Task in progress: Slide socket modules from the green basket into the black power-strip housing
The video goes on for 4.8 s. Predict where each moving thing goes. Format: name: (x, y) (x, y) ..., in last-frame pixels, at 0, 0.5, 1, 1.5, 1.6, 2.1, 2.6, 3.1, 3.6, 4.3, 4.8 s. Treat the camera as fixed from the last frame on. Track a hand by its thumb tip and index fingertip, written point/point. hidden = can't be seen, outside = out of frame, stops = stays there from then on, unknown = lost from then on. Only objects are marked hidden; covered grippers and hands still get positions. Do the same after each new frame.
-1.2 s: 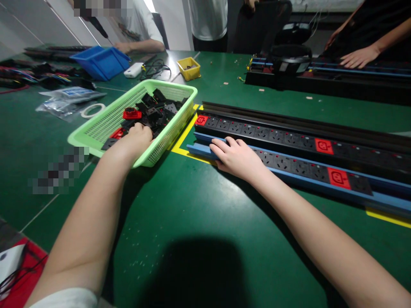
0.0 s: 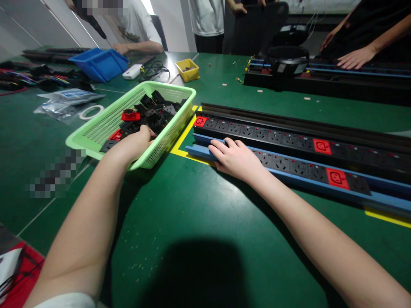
black socket module: hidden hidden (143, 116) (170, 128) (170, 127) (179, 132) (185, 142) (183, 142) (186, 140) stops
left hand: (161, 142)/(153, 138) (162, 132)/(153, 135) (137, 102)/(157, 110) (177, 134)/(177, 121) (178, 137)/(175, 119) (192, 136)/(190, 126) (192, 143)/(188, 140) (190, 143)/(188, 130) (184, 135)/(188, 134) (182, 131)/(187, 131) (183, 130)/(187, 130)

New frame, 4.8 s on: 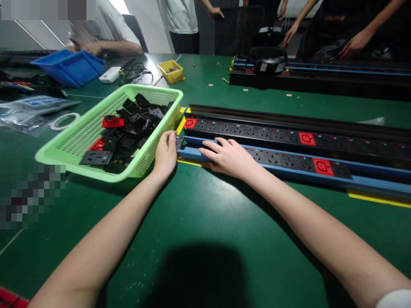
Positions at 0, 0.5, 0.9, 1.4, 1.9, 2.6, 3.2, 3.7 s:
black socket module: (179, 142) (188, 145) (189, 145) (195, 146) (197, 146) (198, 146) hidden hidden
row of black and red socket modules: (279, 159) (279, 159) (279, 159) (279, 159) (279, 159) (279, 159) (289, 160) (298, 162)
left hand: (172, 134)/(177, 134) (182, 139)/(185, 134) (187, 144)/(179, 145) (190, 144)/(181, 152) (201, 157)/(195, 141) (199, 159)/(194, 139) (190, 148)/(183, 132) (187, 146)/(182, 135)
right hand: (211, 162)/(201, 151) (210, 161)/(216, 142) (210, 161)/(216, 143) (210, 160)/(215, 142) (209, 160)/(215, 141) (209, 161)/(215, 142) (208, 162)/(197, 144) (209, 162)/(206, 153)

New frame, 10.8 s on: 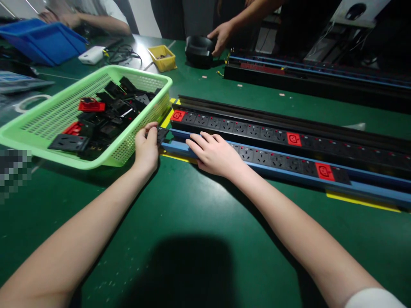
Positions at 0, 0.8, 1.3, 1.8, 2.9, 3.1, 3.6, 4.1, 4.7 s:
black socket module: (162, 135) (165, 135) (167, 136) (167, 136) (174, 138) (178, 139) (188, 141) stops
left hand: (153, 127)/(158, 124) (160, 128)/(163, 124) (162, 129)/(165, 126) (164, 131)/(167, 127) (175, 137)/(162, 142) (176, 137)/(167, 141) (187, 147)/(183, 136) (190, 156)/(184, 137) (189, 156)/(182, 140)
right hand: (199, 156)/(188, 142) (200, 157)/(195, 133) stops

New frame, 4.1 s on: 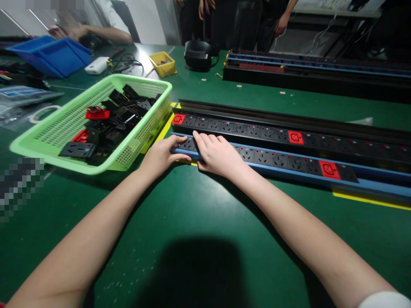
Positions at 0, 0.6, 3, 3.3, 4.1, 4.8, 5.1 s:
left hand: (191, 159)/(185, 140) (190, 158)/(183, 143) (124, 135)/(90, 129) unknown
right hand: (201, 158)/(195, 132) (200, 158)/(195, 132) (199, 160)/(191, 149) stops

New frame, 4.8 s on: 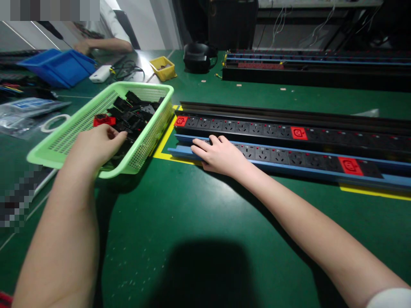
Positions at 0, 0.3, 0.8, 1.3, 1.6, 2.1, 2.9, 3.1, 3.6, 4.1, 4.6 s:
black socket module: hidden hidden (111, 130) (105, 108) (167, 131) (166, 141) stops
left hand: (129, 135)/(119, 140) (139, 145)/(137, 137) (128, 126)/(125, 134) (94, 106)/(118, 107) (171, 133)/(162, 120) (166, 137)/(167, 130) (163, 134)/(168, 130) (164, 134)/(169, 131) (161, 132)/(167, 128) (162, 135)/(168, 129) (162, 134)/(167, 132)

